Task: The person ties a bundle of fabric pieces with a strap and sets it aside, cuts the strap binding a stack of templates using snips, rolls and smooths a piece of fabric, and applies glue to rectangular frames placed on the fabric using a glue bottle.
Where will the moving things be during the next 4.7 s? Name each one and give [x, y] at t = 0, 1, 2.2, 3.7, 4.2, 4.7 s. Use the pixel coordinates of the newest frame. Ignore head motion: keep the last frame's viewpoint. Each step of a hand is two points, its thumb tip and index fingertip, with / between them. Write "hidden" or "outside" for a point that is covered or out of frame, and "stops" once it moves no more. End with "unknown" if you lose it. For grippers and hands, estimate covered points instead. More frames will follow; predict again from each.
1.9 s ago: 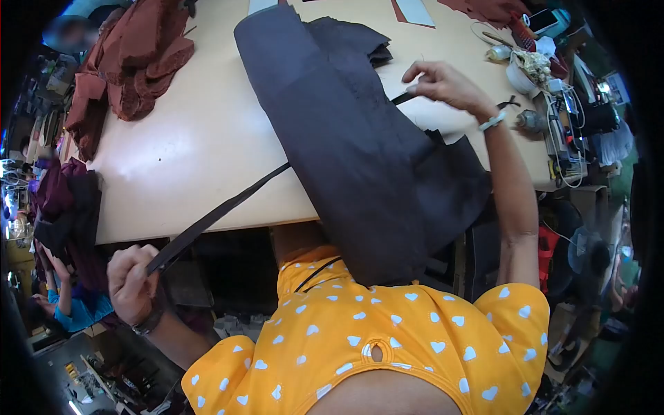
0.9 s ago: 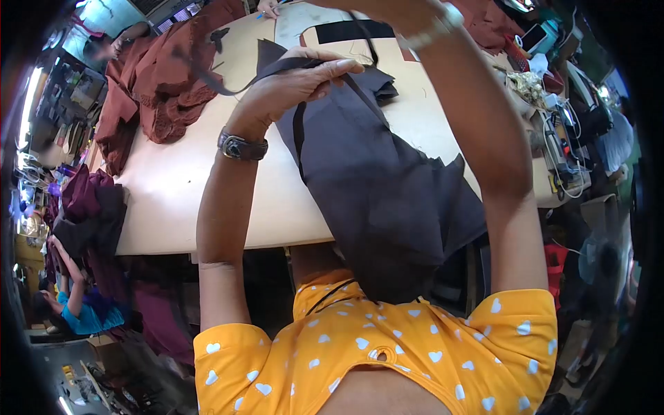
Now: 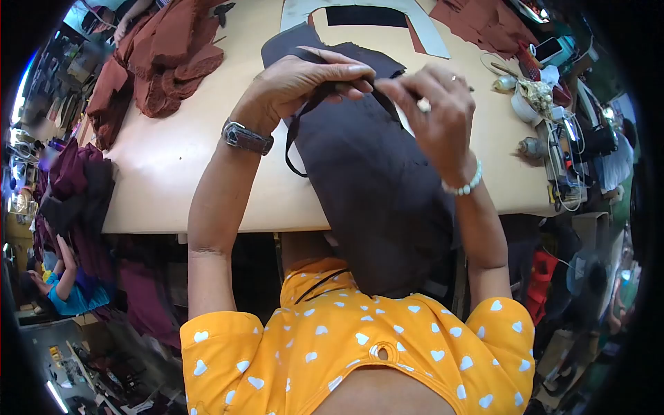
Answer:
dark fabric bundle: [368, 166] [368, 166] [368, 166] [246, 48] [349, 159] [351, 160]
long dark fabric strap: [330, 89] [365, 104] [361, 136] hidden [227, 211] [344, 85]
left hand: [362, 68]/[368, 72] [345, 103]/[342, 90] [337, 145]/[336, 150] [191, 61]/[192, 55] [287, 188]/[297, 172] [216, 153]/[233, 177]
right hand: [381, 92]/[394, 92] [433, 64]/[410, 70] [404, 124]/[395, 129] outside [368, 106]/[390, 112] [370, 17]/[385, 33]

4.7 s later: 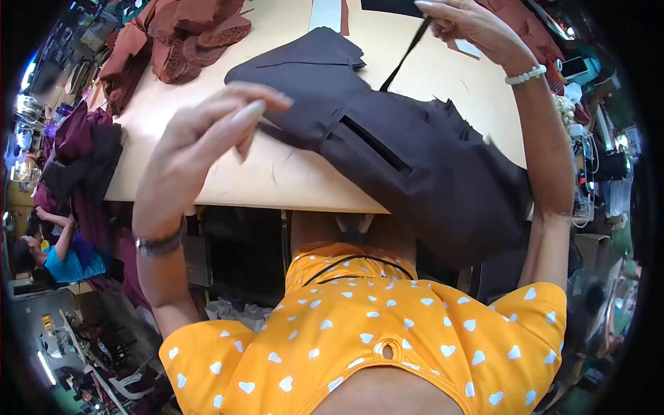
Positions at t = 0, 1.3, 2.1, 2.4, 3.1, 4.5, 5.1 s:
long dark fabric strap: [399, 64] [342, 82] [377, 61] [347, 111] [377, 81] [346, 78] [360, 97]
left hand: [260, 111]/[271, 141] [372, 61]/[376, 57] [356, 71]/[366, 59] [310, 141]/[308, 140] [384, 32]/[378, 38] [364, 89]/[363, 96] [358, 88]/[356, 97]
right hand: [424, 5]/[435, 24] [386, 37]/[374, 36] [376, 39]/[375, 51] [386, 78]/[391, 92] [384, 56]/[372, 66] [334, 57]/[343, 57] [370, 100]/[371, 91]

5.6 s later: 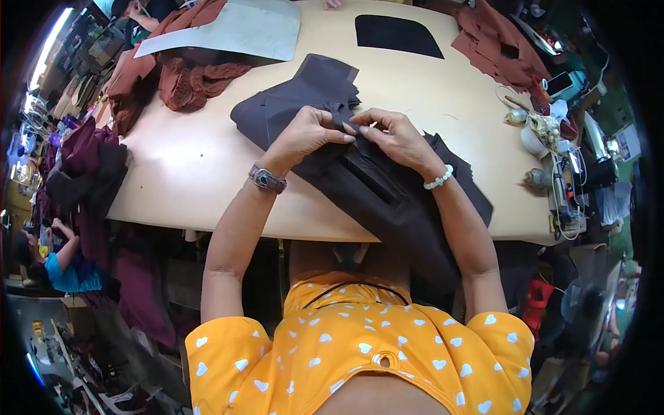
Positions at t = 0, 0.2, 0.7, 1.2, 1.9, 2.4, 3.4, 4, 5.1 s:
dark fabric bundle: [365, 168] [365, 168] [365, 168] [365, 168] [365, 170] [359, 165] [257, 297] [274, 302] hidden
long dark fabric strap: [348, 130] [350, 134] [355, 129] [351, 136] [339, 153] [344, 153] [203, 288] hidden hidden
left hand: [349, 139]/[353, 133] [347, 140]/[350, 132] [349, 134]/[348, 125] [340, 136]/[344, 128] [335, 187]/[332, 166] [336, 199]/[337, 189] [222, 313]/[235, 293] [243, 308]/[256, 300] [279, 244]/[276, 240]
right hand: [362, 130]/[356, 124] [358, 138]/[354, 133] [361, 133]/[355, 131] [359, 131]/[353, 129] [351, 120]/[343, 120] [341, 102]/[354, 104] [238, 303]/[221, 262] [241, 293]/[240, 265] [324, 224]/[318, 208]

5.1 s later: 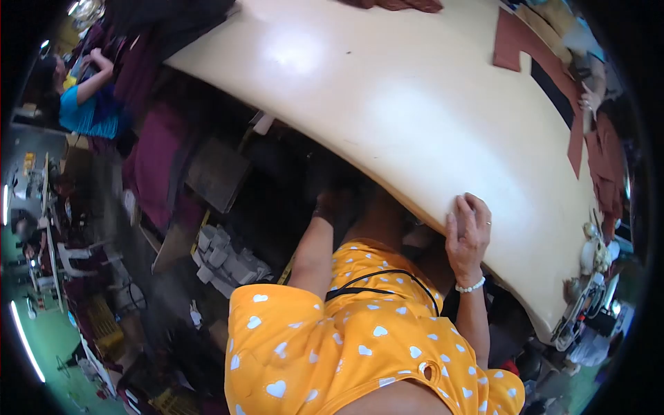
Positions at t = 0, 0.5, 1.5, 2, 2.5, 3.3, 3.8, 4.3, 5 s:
brownish glue bottle: [573, 288] [573, 288] [573, 288] [574, 288] [572, 248] [560, 221] stops
left hand: [348, 189]/[344, 181] [325, 109]/[283, 95] [513, 304]/[521, 302] [522, 267]/[530, 257] [521, 268]/[529, 258] [520, 268]/[529, 259] [520, 268]/[528, 259] [520, 268]/[529, 259] [545, 312]/[569, 285]
right hand: [454, 217]/[461, 200] [509, 248]/[527, 235] [585, 313]/[588, 308] [572, 301]/[582, 294] [573, 250]/[584, 242] [566, 307]/[575, 310] [565, 292]/[572, 296] [577, 308]/[579, 308] [588, 286]/[586, 286]

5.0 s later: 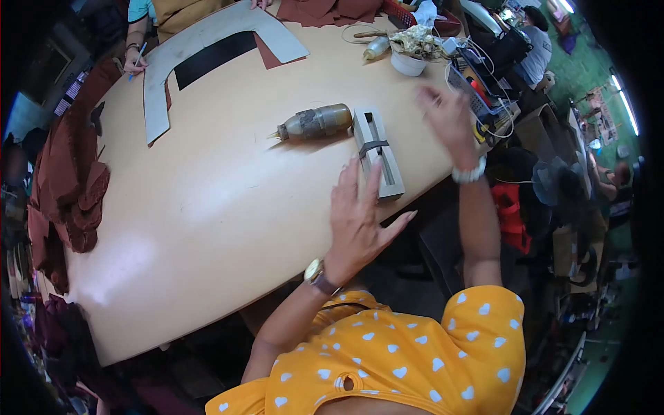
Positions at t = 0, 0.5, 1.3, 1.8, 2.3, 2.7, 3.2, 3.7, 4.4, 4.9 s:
stack of grey rectangular frames: [377, 151] [365, 154] [179, 269] [163, 299] [162, 308] [164, 303] [172, 300] [175, 293] [172, 300] [169, 301]
short dark binding strap: [373, 146] [372, 145] [178, 260] [188, 265] stops
black thread snips: hidden hidden [240, 244] [234, 235] [228, 235] [225, 236] [224, 235] [219, 230] [232, 239] [225, 233]
left hand: [400, 210]/[374, 162] [391, 198]/[380, 160] [215, 288]/[177, 264] [248, 277]/[210, 263] [258, 273]/[225, 260] [258, 274]/[227, 259] stops
right hand: [418, 97]/[422, 96] [459, 57]/[459, 55] [254, 261]/[235, 242] [231, 248]/[224, 226] [229, 248]/[222, 228] [228, 247]/[224, 234] [235, 245]/[231, 236] [233, 246]/[232, 240] [229, 249]/[229, 235] [229, 242]/[224, 231]

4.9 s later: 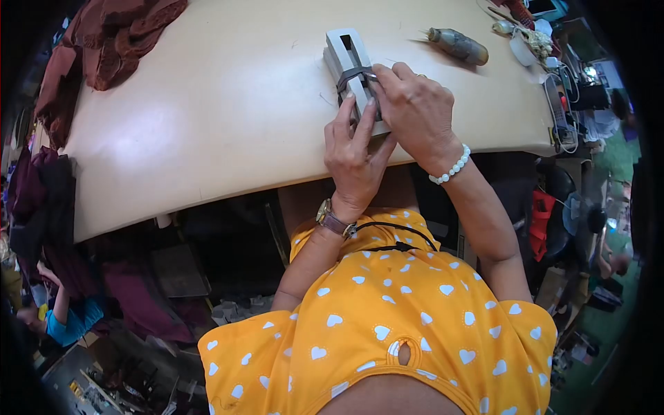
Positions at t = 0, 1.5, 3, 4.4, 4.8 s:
stack of grey rectangular frames: [355, 80] [359, 82] [355, 82] [347, 76] [312, 78]
black thread snips: [373, 78] [400, 63] [421, 87] stops
left hand: [388, 135]/[371, 104] [390, 134]/[372, 102] [228, 206]/[225, 206] [385, 114]/[309, 73] [337, 123]/[271, 84]
right hand: [381, 86]/[379, 72] [395, 68]/[398, 61] [358, 129]/[352, 89] [384, 137]/[392, 77] [359, 134]/[351, 68]

